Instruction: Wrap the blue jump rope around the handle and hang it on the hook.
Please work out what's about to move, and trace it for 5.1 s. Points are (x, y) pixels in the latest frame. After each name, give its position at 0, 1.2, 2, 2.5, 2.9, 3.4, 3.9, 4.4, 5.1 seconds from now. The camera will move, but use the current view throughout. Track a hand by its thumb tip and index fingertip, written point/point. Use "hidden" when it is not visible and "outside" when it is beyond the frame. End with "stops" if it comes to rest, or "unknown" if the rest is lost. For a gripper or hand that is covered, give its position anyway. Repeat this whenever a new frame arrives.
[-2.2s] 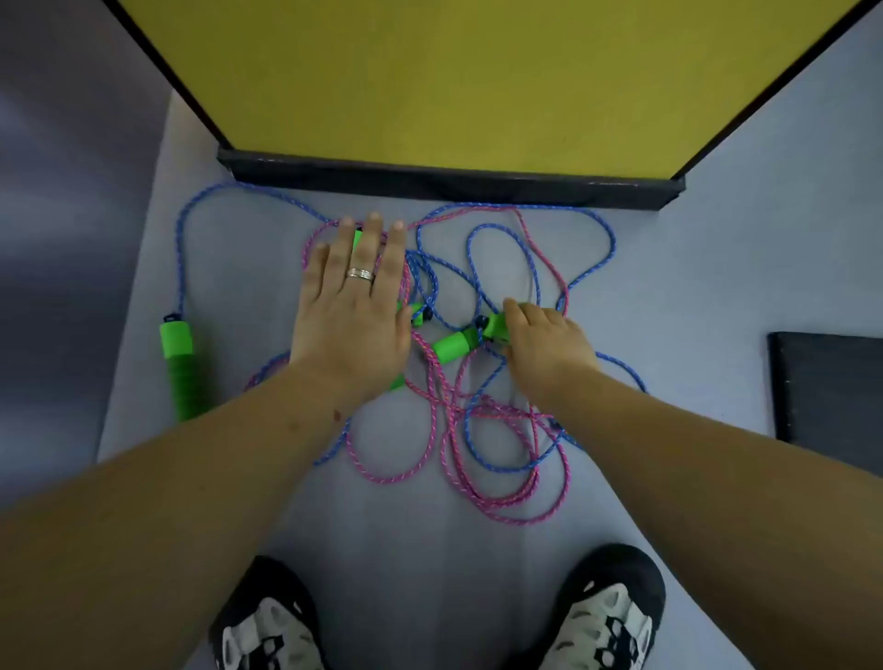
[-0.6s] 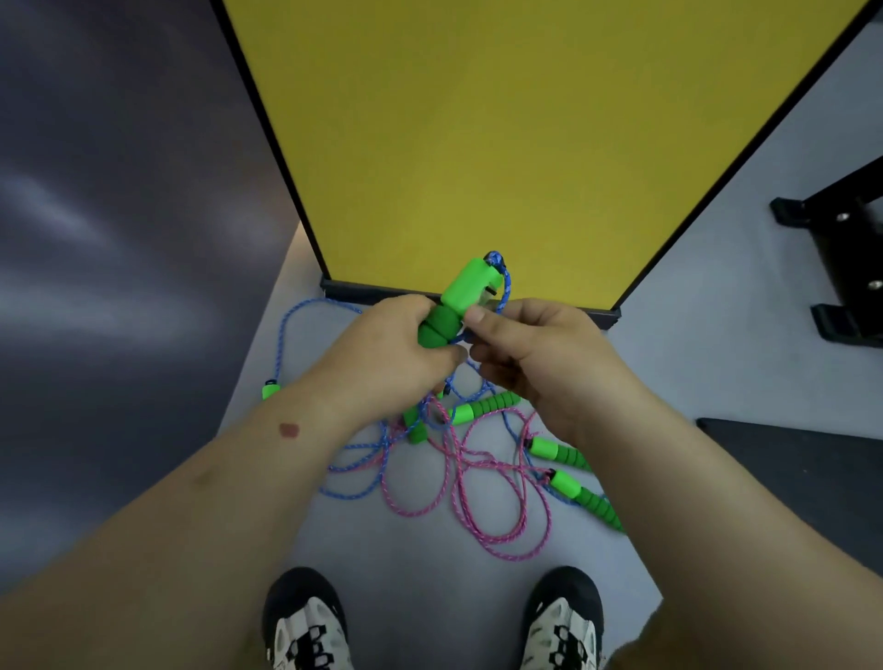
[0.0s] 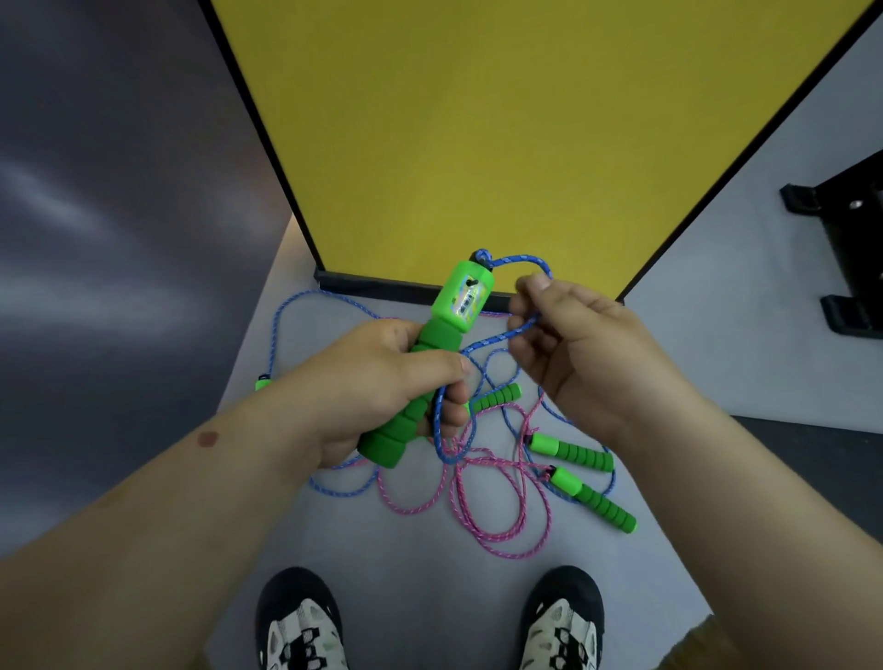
left hand: (466, 369)/(463, 385) (476, 358)/(477, 372) (476, 362)/(474, 371) (474, 361)/(473, 374) stops
right hand: (528, 281)/(517, 290) (481, 338)/(468, 326) (522, 298)/(514, 297) (509, 308)/(502, 303) (541, 286)/(534, 283) (487, 328)/(485, 338) (565, 269)/(566, 281) (486, 326)/(492, 341) (553, 276)/(557, 286)

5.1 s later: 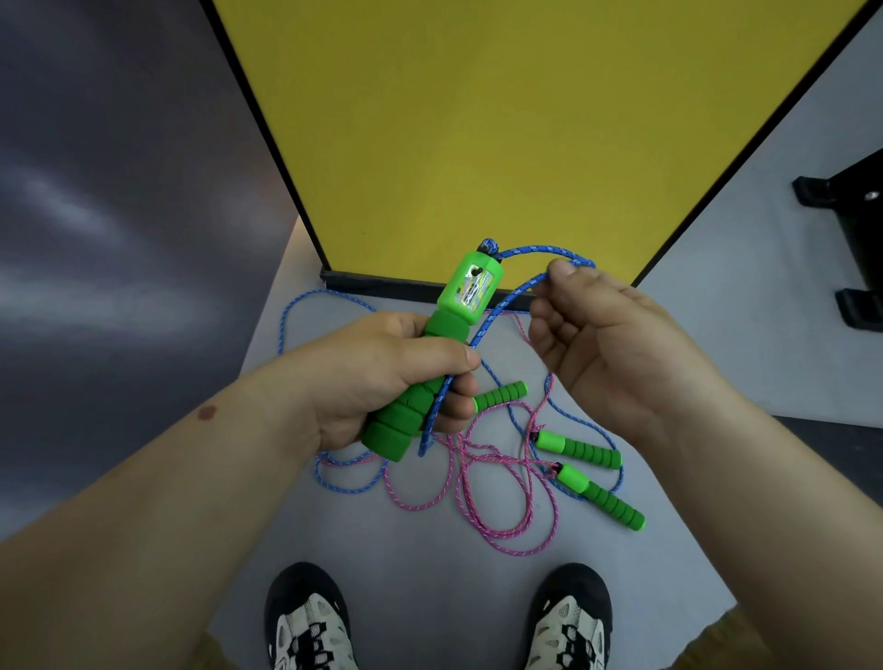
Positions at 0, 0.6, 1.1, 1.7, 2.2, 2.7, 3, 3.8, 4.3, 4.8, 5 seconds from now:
right hand: (551, 268)/(556, 278) (501, 310)/(502, 307) (546, 271)/(547, 281) (506, 310)/(504, 297) (532, 283)/(527, 287) (504, 311)/(499, 305) (556, 271)/(553, 271) (543, 278)/(546, 279) (483, 331)/(476, 327) (551, 273)/(551, 271) (543, 277)/(550, 284)

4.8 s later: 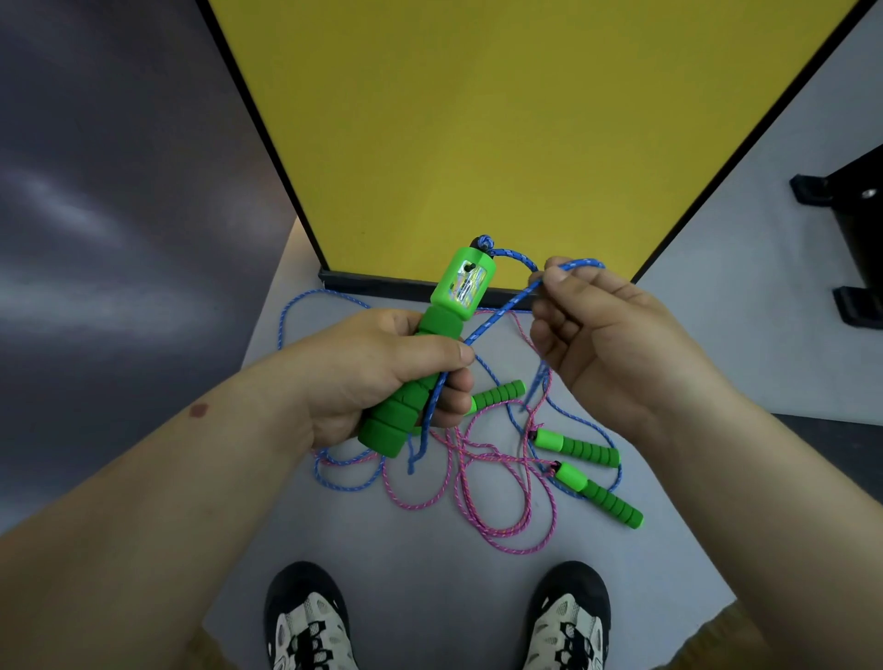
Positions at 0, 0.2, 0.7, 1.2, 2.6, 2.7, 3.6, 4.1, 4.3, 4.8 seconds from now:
right hand: (545, 271)/(546, 269) (538, 274)/(544, 282) (485, 321)/(486, 317) (541, 275)/(548, 281) (488, 323)/(487, 309) (509, 305)/(511, 296) (493, 318)/(493, 308) (531, 284)/(534, 282) (483, 329)/(479, 317) (545, 279)/(546, 273)

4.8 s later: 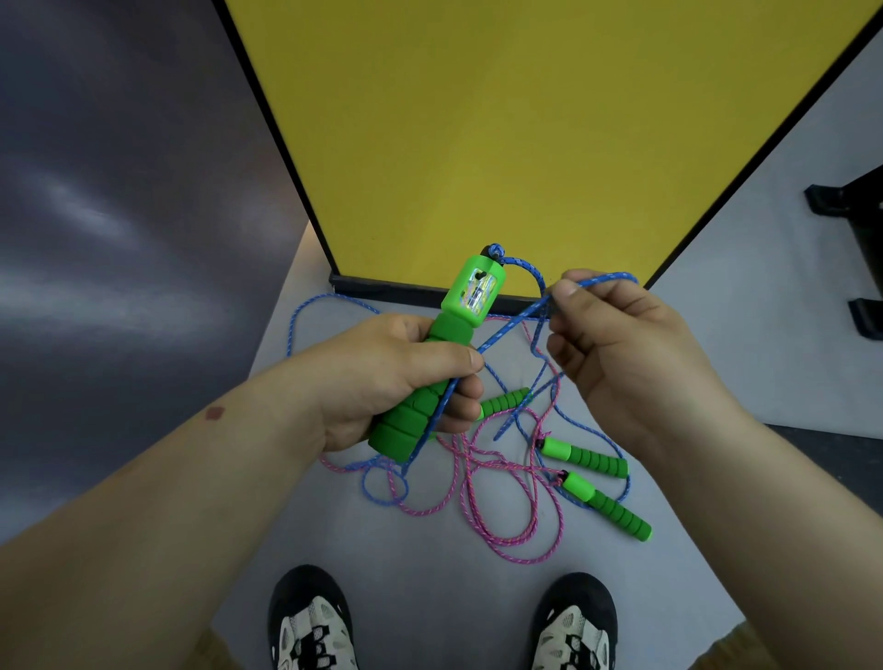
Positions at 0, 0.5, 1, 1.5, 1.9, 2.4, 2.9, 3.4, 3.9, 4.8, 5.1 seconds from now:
right hand: (556, 288)/(557, 282) (483, 350)/(479, 331) (544, 299)/(573, 287) (487, 346)/(489, 331) (551, 298)/(556, 283) (484, 348)/(488, 331) (547, 296)/(555, 281) (525, 300)/(522, 305) (487, 336)/(490, 333) (535, 296)/(528, 274) (496, 318)/(491, 356)

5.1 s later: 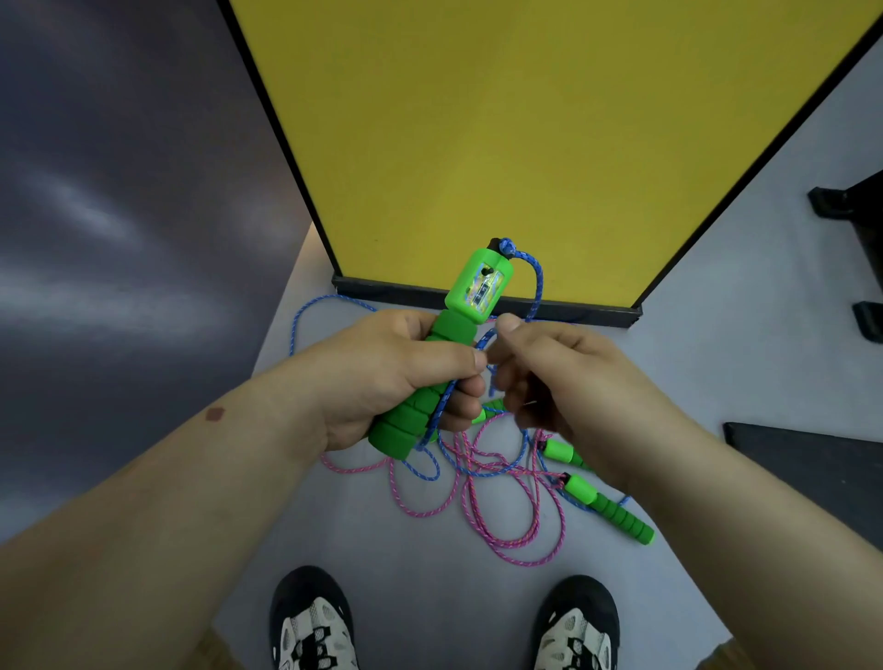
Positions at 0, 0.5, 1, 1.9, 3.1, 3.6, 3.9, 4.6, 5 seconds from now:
right hand: (499, 320)/(494, 357) (552, 287)/(552, 295) (494, 333)/(494, 325) (502, 322)/(512, 329) (509, 317)/(517, 316) (547, 285)/(554, 291) (503, 322)/(505, 323) (510, 318)/(507, 320) (535, 296)/(544, 305)

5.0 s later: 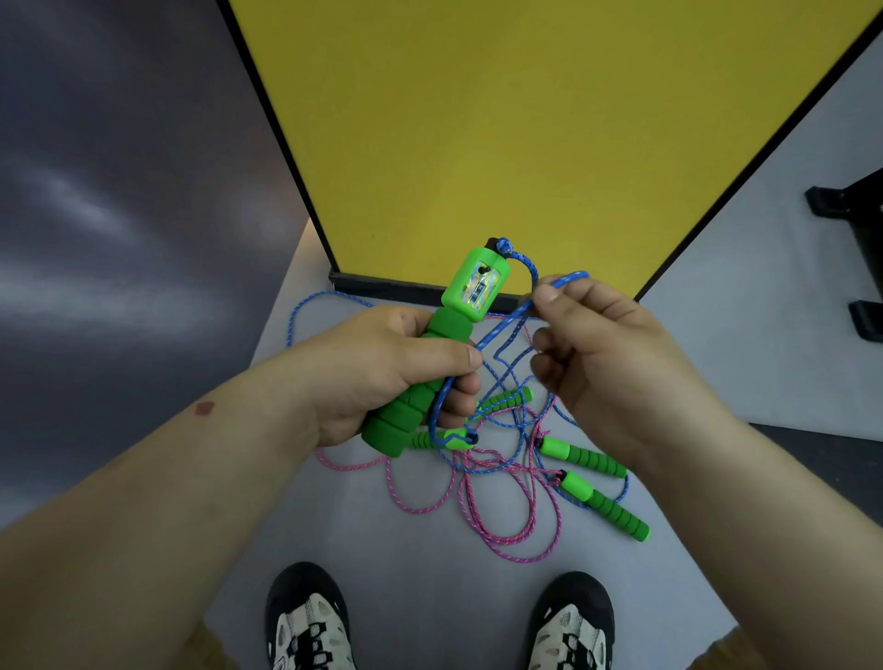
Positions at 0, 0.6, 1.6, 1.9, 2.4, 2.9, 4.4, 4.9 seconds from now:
blue jump rope with green handles: (450, 323) (451, 325) (453, 324) (453, 328) (453, 325) (455, 327) (442, 331) (438, 352)
left hand: (481, 362)/(476, 366) (481, 363)/(485, 364) (482, 362)/(486, 364) (484, 369)/(481, 373) (483, 365)/(484, 368) (482, 367)/(484, 368) (463, 375)/(477, 366) (441, 371)/(468, 370)
right hand: (532, 291)/(541, 300) (488, 340)/(487, 333) (491, 336)/(493, 328) (564, 271)/(573, 275) (494, 331)/(508, 329) (568, 273)/(581, 283) (572, 276)/(540, 276) (617, 269)/(605, 269)

